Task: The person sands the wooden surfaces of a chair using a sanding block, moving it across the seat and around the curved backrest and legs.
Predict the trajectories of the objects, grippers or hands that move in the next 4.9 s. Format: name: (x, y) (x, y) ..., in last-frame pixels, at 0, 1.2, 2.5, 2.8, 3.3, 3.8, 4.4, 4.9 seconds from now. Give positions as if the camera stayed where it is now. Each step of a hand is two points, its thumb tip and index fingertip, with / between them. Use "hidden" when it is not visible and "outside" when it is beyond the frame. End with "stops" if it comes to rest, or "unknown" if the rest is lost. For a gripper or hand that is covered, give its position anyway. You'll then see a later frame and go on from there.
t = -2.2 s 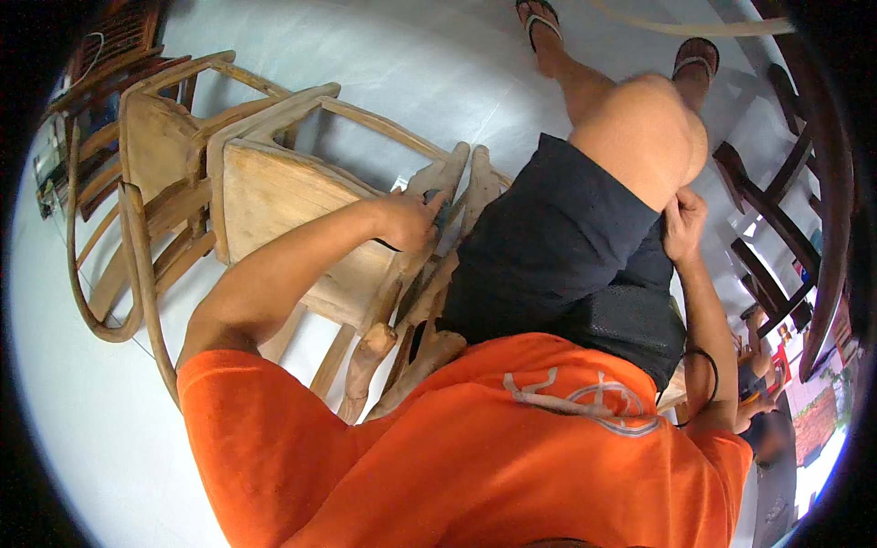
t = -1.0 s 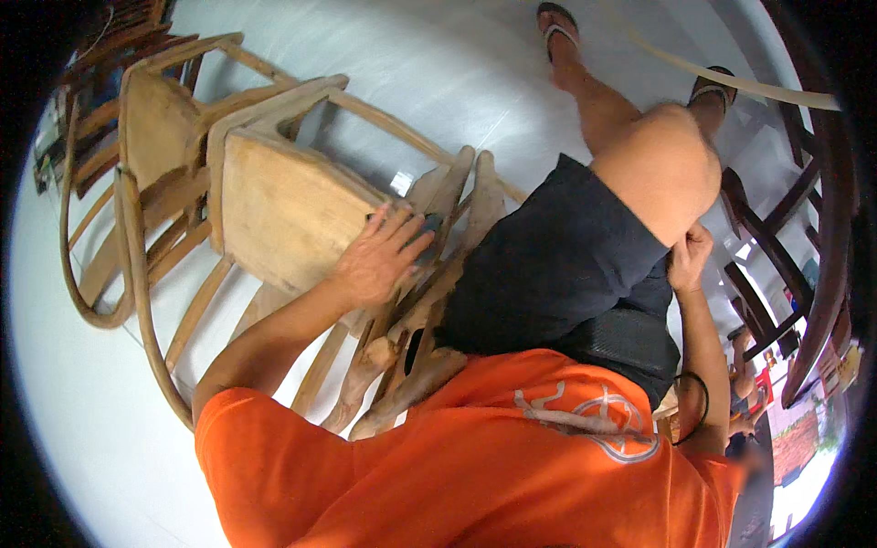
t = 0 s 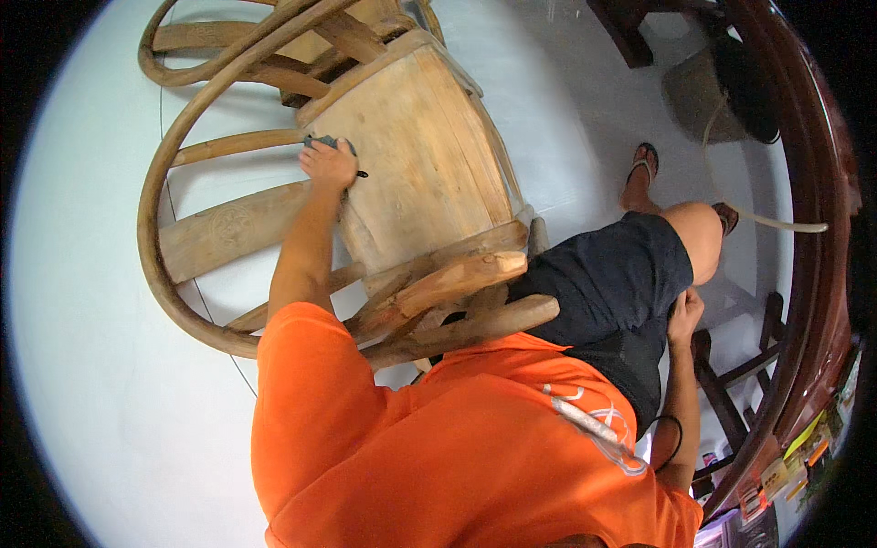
yellow and grey cloth: (332, 147) (211, 211) (466, 347) (436, 314) (246, 362) (164, 395) (295, 336) (226, 291)
left hand: (345, 141)/(313, 144) (204, 211)/(198, 199) (462, 339)/(432, 338) (396, 304)/(375, 291) (212, 338)/(196, 326) (113, 375)/(88, 371) (300, 336)/(285, 325) (195, 284)/(156, 264)
right hand: (682, 283)/(676, 294) (677, 262)/(673, 276) (499, 355)/(473, 313) (526, 289)/(488, 265) (441, 289)/(440, 267) (465, 292)/(452, 262) (475, 280)/(460, 253) (475, 283)/(463, 253)

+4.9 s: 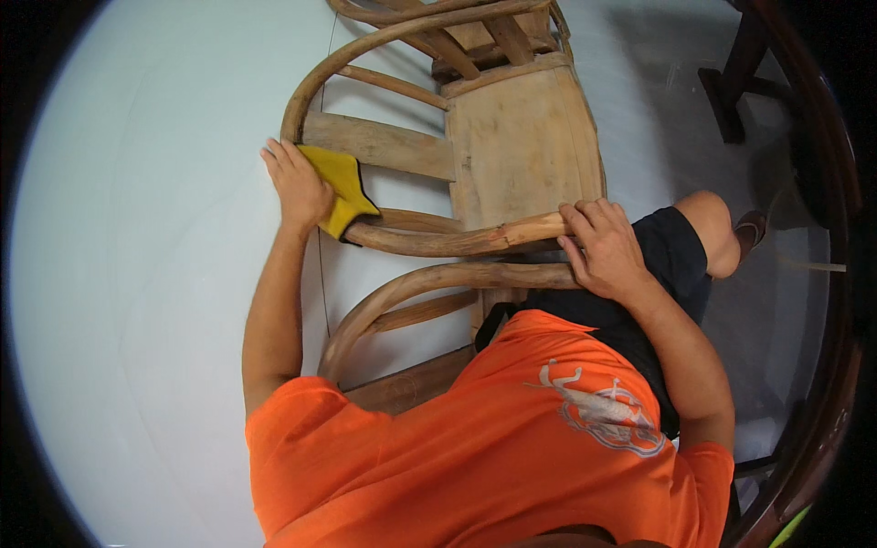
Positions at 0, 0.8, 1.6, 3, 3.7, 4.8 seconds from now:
yellow and grey cloth: (338, 189) (320, 127) (325, 124) (375, 161) (401, 132) (459, 170)
round-backed wooden armchair: (496, 156) (496, 156) (501, 148) (502, 149) (515, 145) (519, 147)
left hand: (314, 171)/(288, 138) (287, 114)/(265, 88) (302, 100)/(296, 86) (372, 163)/(371, 112) (401, 131)/(391, 122) (471, 175)/(448, 135)
right hand: (567, 238)/(565, 208) (565, 241)/(572, 211) (558, 236)/(580, 221) (550, 227)/(583, 206) (552, 212)/(581, 212) (568, 208)/(589, 213)

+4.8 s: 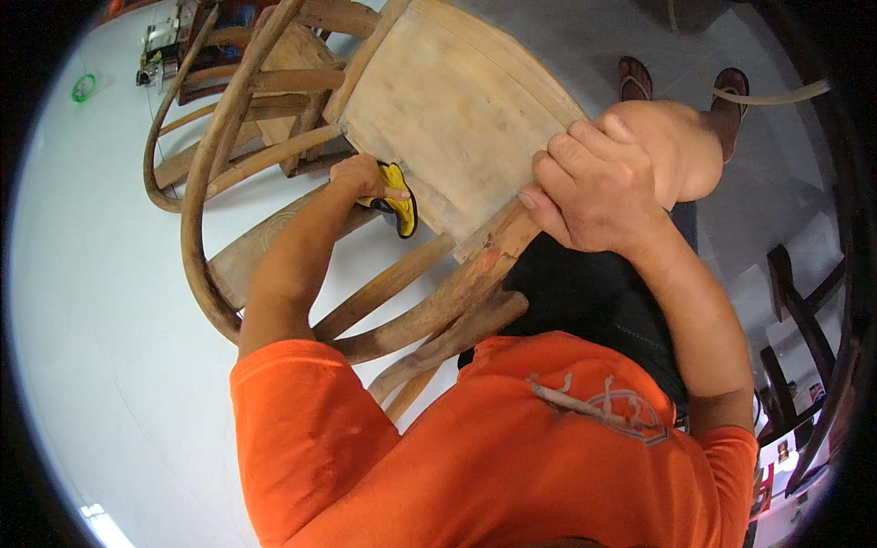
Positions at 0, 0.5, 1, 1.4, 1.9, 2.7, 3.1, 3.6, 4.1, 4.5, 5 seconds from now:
yellow and grey cloth: (393, 197) (374, 165) (398, 183) (322, 230) (294, 258) (399, 194) (423, 206) (365, 128) (380, 139) (361, 117) (374, 121)
round-backed wooden armchair: (432, 140) (434, 143) (437, 130) (426, 145) (429, 153) (436, 133) (423, 137) (408, 153) (400, 158) (421, 149) (399, 144)
left hand: (408, 195)/(361, 169) (362, 156)/(347, 155) (402, 189)/(367, 177) (309, 230)/(289, 192) (294, 273)/(265, 213) (385, 206)/(368, 165) (406, 215)/(402, 192) (380, 138)/(368, 139) (392, 121)/(373, 131) (391, 84)/(363, 98) (404, 88)/(385, 95)
right hand: (528, 189)/(558, 180) (519, 186)/(551, 176) (529, 177)/(562, 172) (533, 173)/(562, 165) (531, 176)/(558, 167) (526, 188)/(558, 177) (530, 179)/(556, 170) (546, 172)/(569, 168) (542, 177)/(563, 172) (554, 176)/(572, 170) (557, 170)/(574, 163)

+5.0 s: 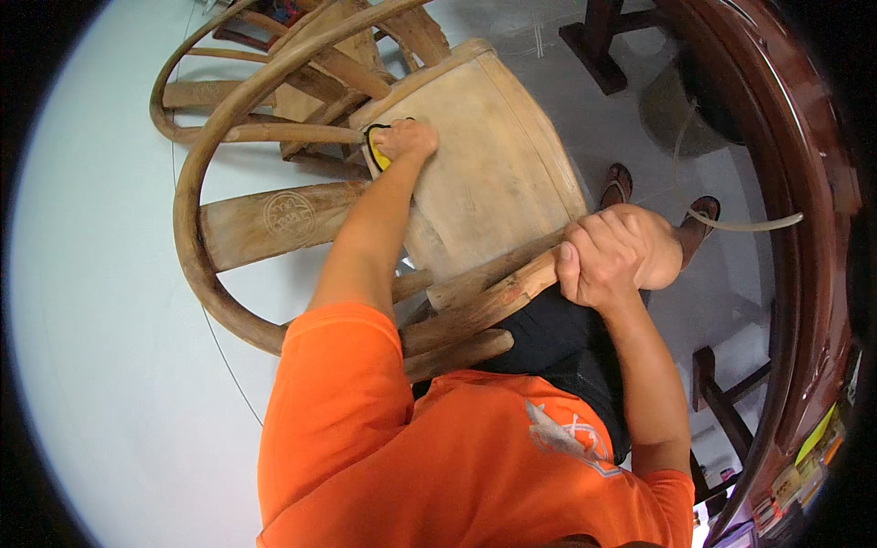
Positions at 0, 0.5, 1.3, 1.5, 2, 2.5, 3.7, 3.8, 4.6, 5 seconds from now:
yellow and grey cloth: (380, 148) (355, 151) (374, 150) (431, 216) (359, 166) (434, 116) (363, 139) (367, 138) (353, 167) (368, 158)
round-backed wooden armchair: (449, 181) (422, 195) (438, 196) (435, 190) (431, 197) (441, 186) (451, 186) (457, 187) (441, 189) (436, 181)
left hand: (420, 128)/(398, 128) (391, 125)/(380, 131) (420, 142)/(407, 137) (480, 235)/(461, 217) (377, 118)/(369, 121) (485, 117)/(470, 105) (398, 133)/(382, 136) (403, 130)/(386, 134) (366, 151)/(358, 154) (414, 160)/(401, 151)
right hand: (561, 243)/(575, 240) (548, 246)/(558, 244) (552, 242)/(563, 239) (560, 241)/(570, 239) (544, 246)/(557, 244) (560, 244)/(569, 238) (554, 248)/(565, 242) (560, 247)/(571, 242) (547, 248)/(560, 244) (559, 245)/(566, 239)

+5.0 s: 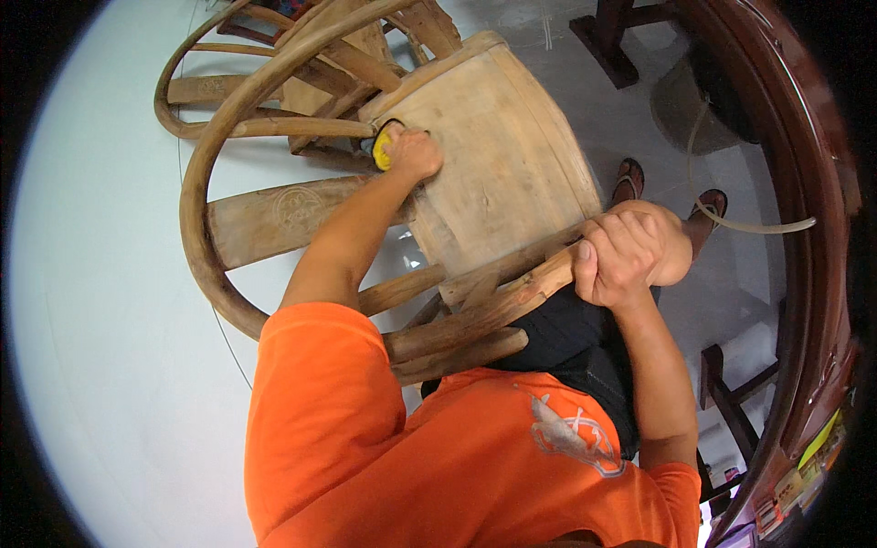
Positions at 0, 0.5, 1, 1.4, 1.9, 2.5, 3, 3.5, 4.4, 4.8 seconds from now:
yellow and grey cloth: (385, 147) (378, 137) (406, 149) (418, 233) (415, 203) (410, 232) (420, 230) (181, 131) (398, 160) (421, 243)
round-backed wooden armchair: (459, 173) (464, 170) (469, 178) (457, 187) (477, 186) (486, 183) (485, 188) (444, 202) (438, 190) (429, 186)
left hand: (432, 150)/(419, 140) (419, 114)/(389, 115) (407, 114)/(392, 117) (450, 207)/(430, 204) (421, 216)/(398, 188) (400, 254)/(400, 217) (416, 243)/(408, 217) (183, 145)/(173, 127) (377, 178)/(387, 168) (409, 234)/(410, 229)
right hand: (582, 242)/(589, 236) (582, 243)/(591, 235) (576, 243)/(587, 236) (575, 239)/(587, 238) (573, 238)/(589, 241) (569, 237)/(587, 240) (571, 236)/(588, 240) (572, 231)/(583, 235) (597, 232)/(597, 229) (595, 233)/(596, 227)

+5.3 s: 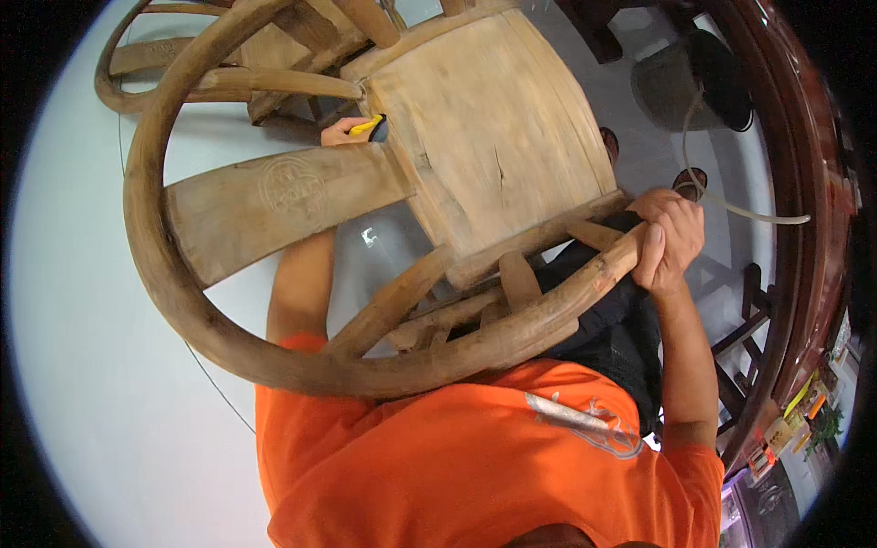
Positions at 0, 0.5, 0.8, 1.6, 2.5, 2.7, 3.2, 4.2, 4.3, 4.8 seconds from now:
yellow and grey cloth: (370, 129) (371, 136) (368, 133) (373, 133) (422, 204) (424, 203) (426, 231) (439, 234) (437, 229) (432, 240)
round-backed wooden armchair: (455, 151) (447, 154) (461, 150) (467, 157) (465, 163) (461, 166) (467, 161) stops
left hand: (378, 122)/(380, 116) (383, 131)/(375, 133) (372, 129)/(368, 129) (371, 138)/(372, 136) (424, 185)/(413, 184) (424, 189)/(409, 189) (434, 233)/(428, 222) (446, 232)/(438, 224) (439, 221)/(429, 213) (433, 237)/(436, 240)

